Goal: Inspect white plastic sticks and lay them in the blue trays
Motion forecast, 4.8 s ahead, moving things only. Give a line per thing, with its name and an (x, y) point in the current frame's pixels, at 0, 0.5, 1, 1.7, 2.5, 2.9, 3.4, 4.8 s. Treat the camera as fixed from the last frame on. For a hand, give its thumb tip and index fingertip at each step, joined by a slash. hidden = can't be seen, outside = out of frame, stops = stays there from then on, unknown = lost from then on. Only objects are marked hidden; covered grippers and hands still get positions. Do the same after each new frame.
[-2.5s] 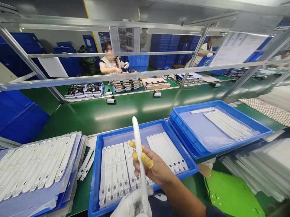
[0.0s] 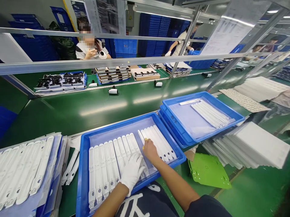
white plastic stick: (146, 146) (130, 154) (113, 187) (109, 171) (124, 166) (144, 148) (141, 148) (141, 148)
white plastic stick: (151, 146) (151, 146) (151, 146) (151, 146) (151, 146) (151, 146) (150, 146) (113, 173)
left hand: (144, 162)/(143, 155) (137, 178)/(141, 178) unknown
right hand: (142, 144)/(143, 141) (131, 145)/(125, 139) (120, 165)/(111, 154) (113, 140)/(114, 129) (130, 178)/(115, 168) (136, 138)/(136, 135) (146, 145)/(147, 140) (114, 165)/(105, 156)

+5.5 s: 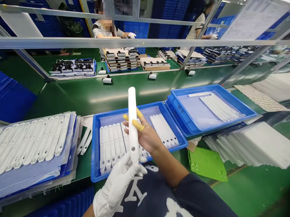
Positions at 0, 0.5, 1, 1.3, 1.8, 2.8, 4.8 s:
white plastic stick: (133, 127) (142, 128) (146, 128) (157, 130) (157, 132) (133, 138) hidden
left hand: (141, 159)/(142, 159) (147, 165)/(150, 160) (147, 150)/(145, 145) (147, 147)/(149, 138) (156, 162)/(155, 146) (123, 123)/(124, 126) unknown
right hand: (131, 120)/(132, 109) (139, 136)/(134, 121) (145, 131)/(142, 126) (149, 127)/(149, 124) (158, 135)/(148, 134) (137, 146)/(132, 143) (145, 128)/(147, 128)

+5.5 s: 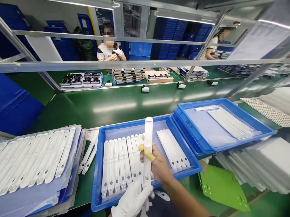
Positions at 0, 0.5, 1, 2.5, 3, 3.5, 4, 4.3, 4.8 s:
white plastic stick: (148, 156) (157, 173) (175, 192) hidden hidden (167, 157) (167, 160) stops
white plastic stick: (166, 150) (166, 150) (166, 150) (166, 150) (166, 150) (166, 150) (165, 151) (165, 145) (148, 173)
right hand: (145, 148)/(142, 146) (154, 151)/(130, 157) (154, 149)/(133, 151) (175, 169)/(151, 166) (161, 142)/(147, 147) (150, 145)/(150, 142) (160, 149)/(162, 145) (162, 144)/(162, 141) (159, 165)/(138, 161)

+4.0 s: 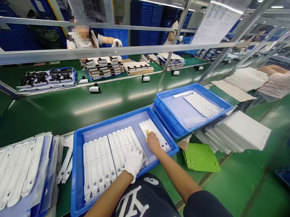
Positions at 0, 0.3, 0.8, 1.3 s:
white plastic stick: (140, 146) (133, 146) stops
white plastic stick: (149, 138) (146, 133) (109, 170) (111, 181)
left hand: (147, 161)/(147, 153) (139, 159)/(138, 150) (133, 196)/(140, 187) (136, 211)/(143, 197)
right hand: (144, 137)/(145, 134) (144, 132)/(144, 129) (123, 153)/(107, 154) (117, 169)/(105, 156)

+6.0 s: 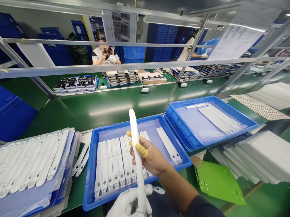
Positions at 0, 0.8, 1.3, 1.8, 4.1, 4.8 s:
white plastic stick: (138, 158) (132, 150) (138, 155) (145, 147) (157, 141) (157, 141)
white plastic stick: (167, 146) (167, 146) (167, 146) (167, 146) (140, 153) (135, 144)
right hand: (135, 144)/(126, 134) (130, 132)/(129, 123) (145, 157)/(131, 154) (143, 139)/(139, 137) (139, 141)/(130, 135) (134, 127)/(133, 120)

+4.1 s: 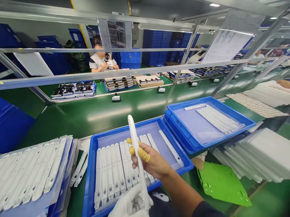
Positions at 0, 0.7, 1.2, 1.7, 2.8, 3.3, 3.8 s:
white plastic stick: (139, 162) (134, 151) (138, 158) (143, 152) (150, 163) (145, 159) (159, 147)
right hand: (137, 148)/(128, 142) (132, 133)/(130, 125) (142, 150)/(134, 147) (145, 139)/(140, 139) (152, 150)/(143, 158) (146, 152)/(141, 156) (150, 138)/(150, 136)

